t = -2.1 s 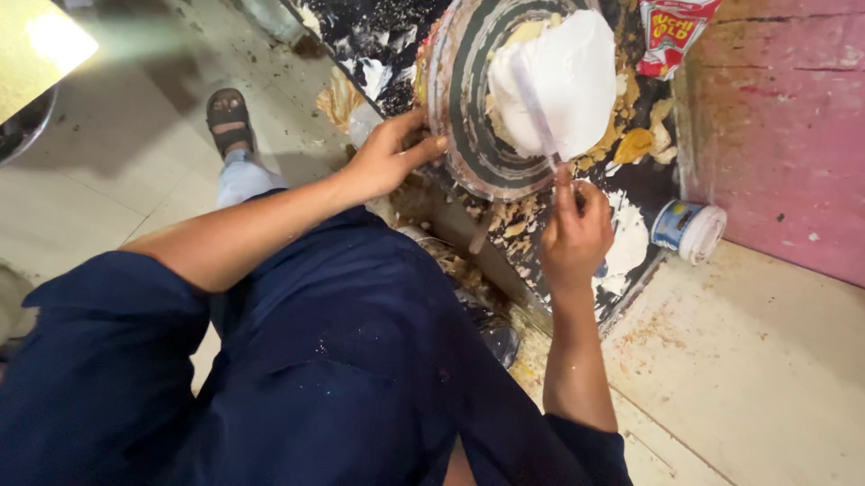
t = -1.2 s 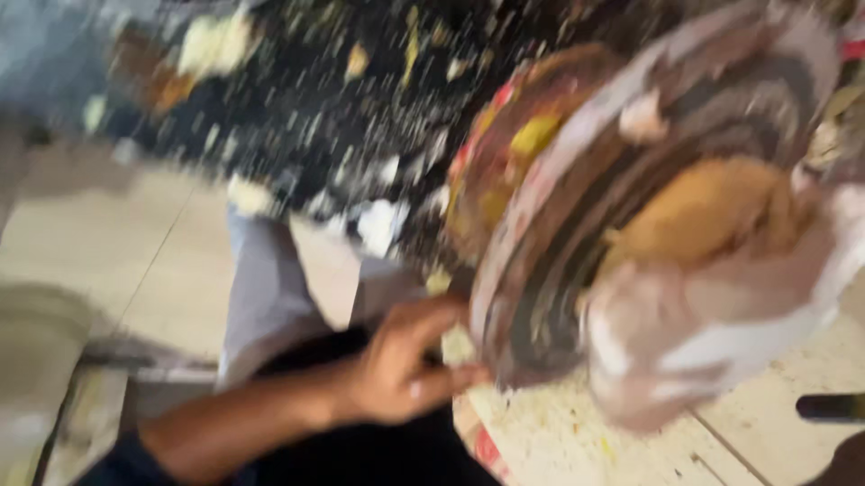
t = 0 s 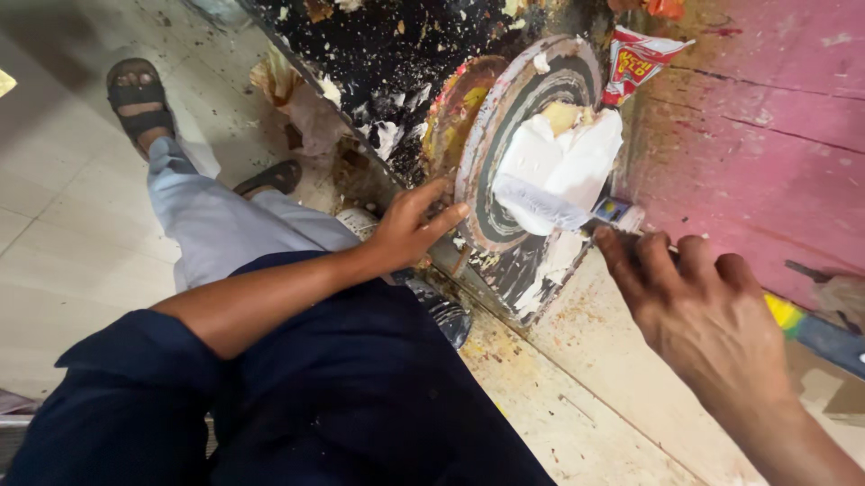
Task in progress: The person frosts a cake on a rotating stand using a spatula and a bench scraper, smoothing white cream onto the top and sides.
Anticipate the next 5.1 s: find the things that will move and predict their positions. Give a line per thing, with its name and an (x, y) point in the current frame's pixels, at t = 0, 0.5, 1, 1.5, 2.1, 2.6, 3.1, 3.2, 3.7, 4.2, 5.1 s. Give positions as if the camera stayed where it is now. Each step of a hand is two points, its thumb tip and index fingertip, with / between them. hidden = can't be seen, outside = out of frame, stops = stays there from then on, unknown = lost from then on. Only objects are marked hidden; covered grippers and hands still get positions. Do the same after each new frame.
round striped cake turntable: (524, 142) (529, 132) (529, 146) (531, 129) (483, 101) (496, 30) (494, 47) (493, 58) (518, 91) (478, 44) outside
white frosted cake: (560, 165) (562, 156) (559, 162) (569, 144) (503, 104) (504, 15) (496, 35) (494, 47) (523, 81) (483, 30) hidden
long icing spatula with yellow-banded handle: (615, 232) (612, 205) (682, 129) (613, 198) (614, 267) (561, 295) (532, 338) (516, 310) (543, 341) (514, 293) (528, 299)
left hand: (464, 211)/(457, 192) (466, 185)/(462, 173) (470, 149)/(468, 137) (465, 172)/(454, 148) (386, 106)/(383, 114) (386, 88)/(382, 32) (412, 91)/(387, 59) (426, 103)/(398, 58) (457, 132)/(429, 97) (388, 57)/(395, 39) outside/(286, 2)
right hand: (654, 281)/(610, 227) (660, 239)/(620, 198) (739, 159)/(705, 131) (672, 234)/(626, 191) (612, 300)/(615, 286) (542, 303)/(565, 296) (510, 352)/(534, 339) (500, 328)/(522, 318) (518, 345)/(524, 336) (498, 325)/(506, 314) (511, 313)/(529, 304)

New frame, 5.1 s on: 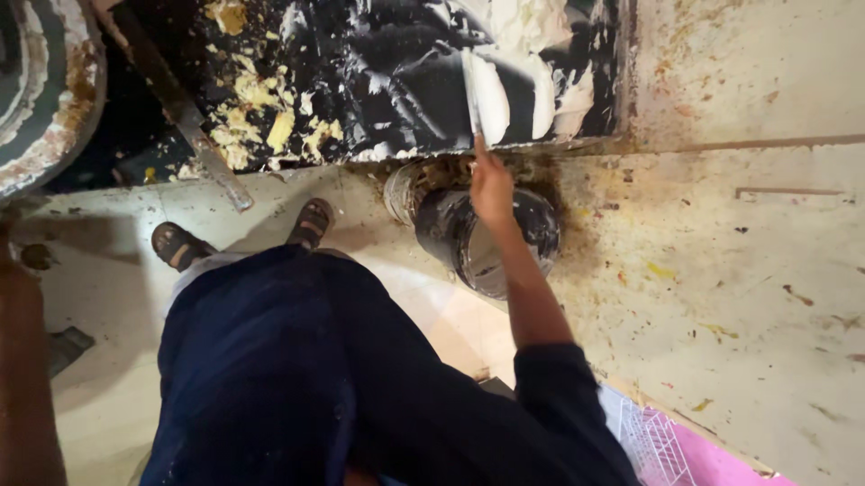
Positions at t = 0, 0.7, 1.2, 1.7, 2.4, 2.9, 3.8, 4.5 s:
round striped cake turntable: (30, 81) (10, 137) (94, 115) (61, 105) (45, 99) (52, 90) (71, 87) (78, 30)
white frosted cake: hidden outside (99, 61) (68, 66) (59, 72) (67, 67) (88, 61) (99, 10)
long icing spatula with yellow-banded handle: (477, 128) (450, 121) (203, 124) outside outside outside (17, 86) (351, 77)
left hand: outside/(1, 219) outside (139, 214)/(162, 206) (124, 213)/(141, 195) (130, 211)/(141, 185) (98, 201)/(124, 176) (120, 197)/(152, 186) (138, 165)/(151, 149)
right hand: (480, 159)/(482, 133) (459, 148)/(459, 124) (247, 143)/(185, 111) outside outside outside (17, 54)/(9, 63) outside

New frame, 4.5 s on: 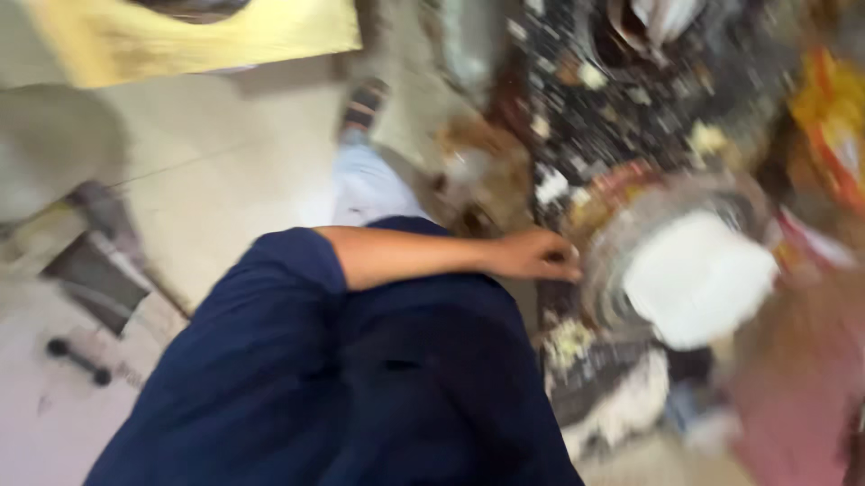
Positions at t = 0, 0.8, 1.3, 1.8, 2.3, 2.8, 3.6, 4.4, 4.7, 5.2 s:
round striped cake turntable: (669, 257) (608, 110) (595, 100) (590, 141) (587, 135) (578, 121) (573, 155) (581, 172) (584, 182) (571, 178)
white frosted cake: (696, 279) (614, 96) (600, 87) (596, 127) (594, 122) (584, 108) (593, 151) (614, 192) (615, 199) (603, 198)
long icing spatula with yellow-banded handle: (657, 369) (643, 418) (622, 412) (589, 390) (565, 377) (565, 397) (632, 361) (745, 269) (654, 201) (646, 207)
left hand: (580, 278)/(570, 262) (510, 108)/(493, 125) (523, 121)/(499, 108) (542, 146)/(537, 117) (522, 136)/(534, 109) (507, 117)/(514, 115) (475, 155)/(478, 168) (514, 216)/(512, 214) (518, 220)/(515, 215) (514, 244)/(511, 236)
right hand: (784, 288)/(792, 254) (623, 431)/(640, 422) (601, 438)/(619, 424) (566, 401)/(583, 390) (559, 397)/(578, 391) (558, 405)/(565, 394) (616, 375)/(638, 360) (738, 305)/(741, 275) (685, 264)/(677, 209) (684, 245)/(658, 211)

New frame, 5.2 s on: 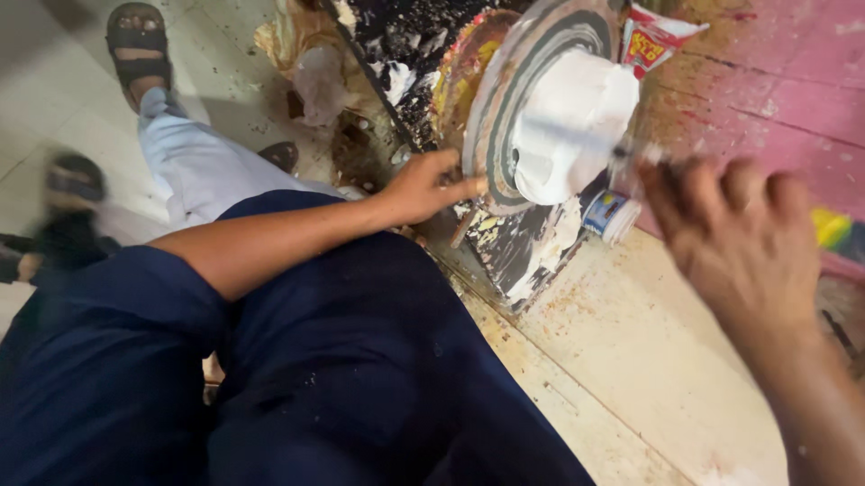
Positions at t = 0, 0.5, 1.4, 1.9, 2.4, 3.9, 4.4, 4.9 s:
white frosted cake: (574, 124) (572, 128) (574, 122) (579, 123) (575, 122) (576, 101) (575, 111) (581, 110)
long icing spatula with yellow-banded handle: (635, 154) (627, 150) (624, 149) (648, 125) (695, 70) (670, 77) (619, 162) (690, 242)
left hand: (481, 189)/(473, 174) (479, 179)/(472, 175) (484, 155)/(488, 134) (483, 137)/(486, 133) (481, 153)/(482, 143) (484, 125)/(468, 59) (488, 97)/(487, 70) (495, 142)/(479, 77)
right hand: (675, 198)/(649, 158) (688, 201)/(652, 156) (689, 192)/(647, 153) (713, 166)/(673, 133) (738, 156)/(703, 127) (731, 111)/(702, 84) (677, 208)/(644, 164) (717, 287)/(707, 253)

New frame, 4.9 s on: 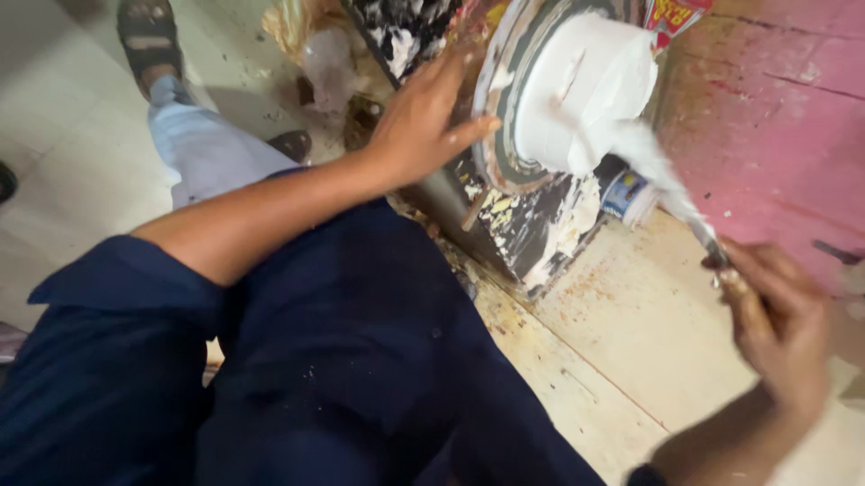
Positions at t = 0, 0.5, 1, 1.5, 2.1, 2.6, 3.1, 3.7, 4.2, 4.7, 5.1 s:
round striped cake turntable: (551, 78) (551, 61) (551, 43) (541, 31) outside outside (592, 11) (554, 67) (568, 54) (563, 62) (554, 60)
white frosted cake: (584, 92) (596, 66) (609, 38) (576, 32) outside outside (616, 29) (605, 69) (608, 71) (593, 83) (587, 69)
long icing spatula with yellow-banded handle: (700, 229) (602, 250) (583, 254) (596, 246) (568, 278) (567, 264) (527, 295) (686, 212) (669, 100) (667, 76) (625, 124)
right hand: (728, 276)/(718, 240) (601, 268)/(603, 251) (584, 272)/(588, 255) (585, 270)/(589, 256) (552, 283)/(569, 277) (544, 274)/(566, 271) (516, 301)/(529, 294) (697, 260)/(704, 234) (742, 168)/(696, 110) (719, 129)/(690, 87) (691, 178)/(646, 124)

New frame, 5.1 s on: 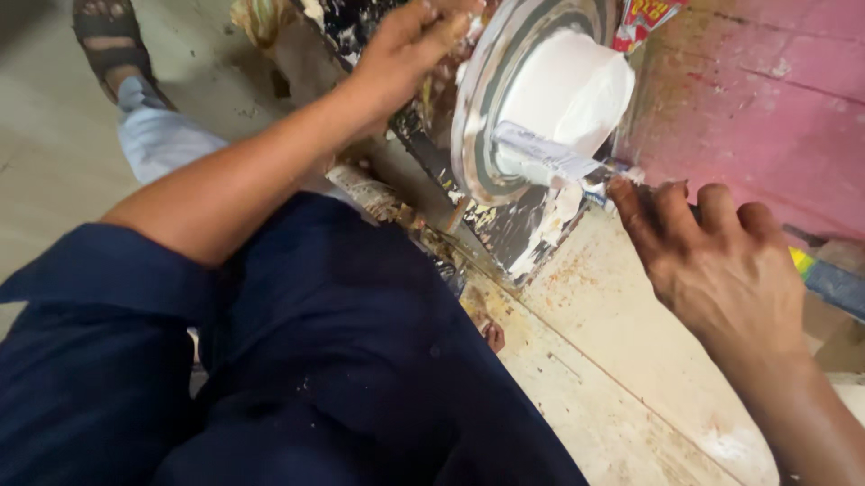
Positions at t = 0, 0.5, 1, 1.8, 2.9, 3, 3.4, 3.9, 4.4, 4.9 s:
round striped cake turntable: (531, 92) (534, 78) (531, 69) (514, 66) (565, 66) (565, 66) (565, 66) (582, 29) (607, 57) (601, 55)
white frosted cake: (565, 105) (567, 89) (575, 61) (555, 77) (596, 82) (596, 82) (596, 82) (625, 36) (645, 72) (641, 69)
long icing spatula with yellow-banded handle: (604, 175) (628, 126) (611, 150) (623, 215) (602, 213) (588, 230) (573, 281) (562, 258) (550, 246) (535, 262)
left hand: (465, 62)/(473, 56) (464, 125)/(465, 116) (467, 123)/(475, 107) (429, 112)/(433, 103) outside outside (349, 41)/outside (442, 6)/(431, 3) (488, 59)/(477, 9) (484, 53)/(472, 10)
right hand: (670, 233)/(625, 176) (703, 182)/(658, 129) (676, 198)/(636, 147) (615, 253)/(627, 218) (570, 245)/(596, 232) (563, 252)/(588, 239) (558, 290)/(576, 283) (583, 247)/(586, 239) (531, 270)/(549, 259) (524, 284)/(538, 272)

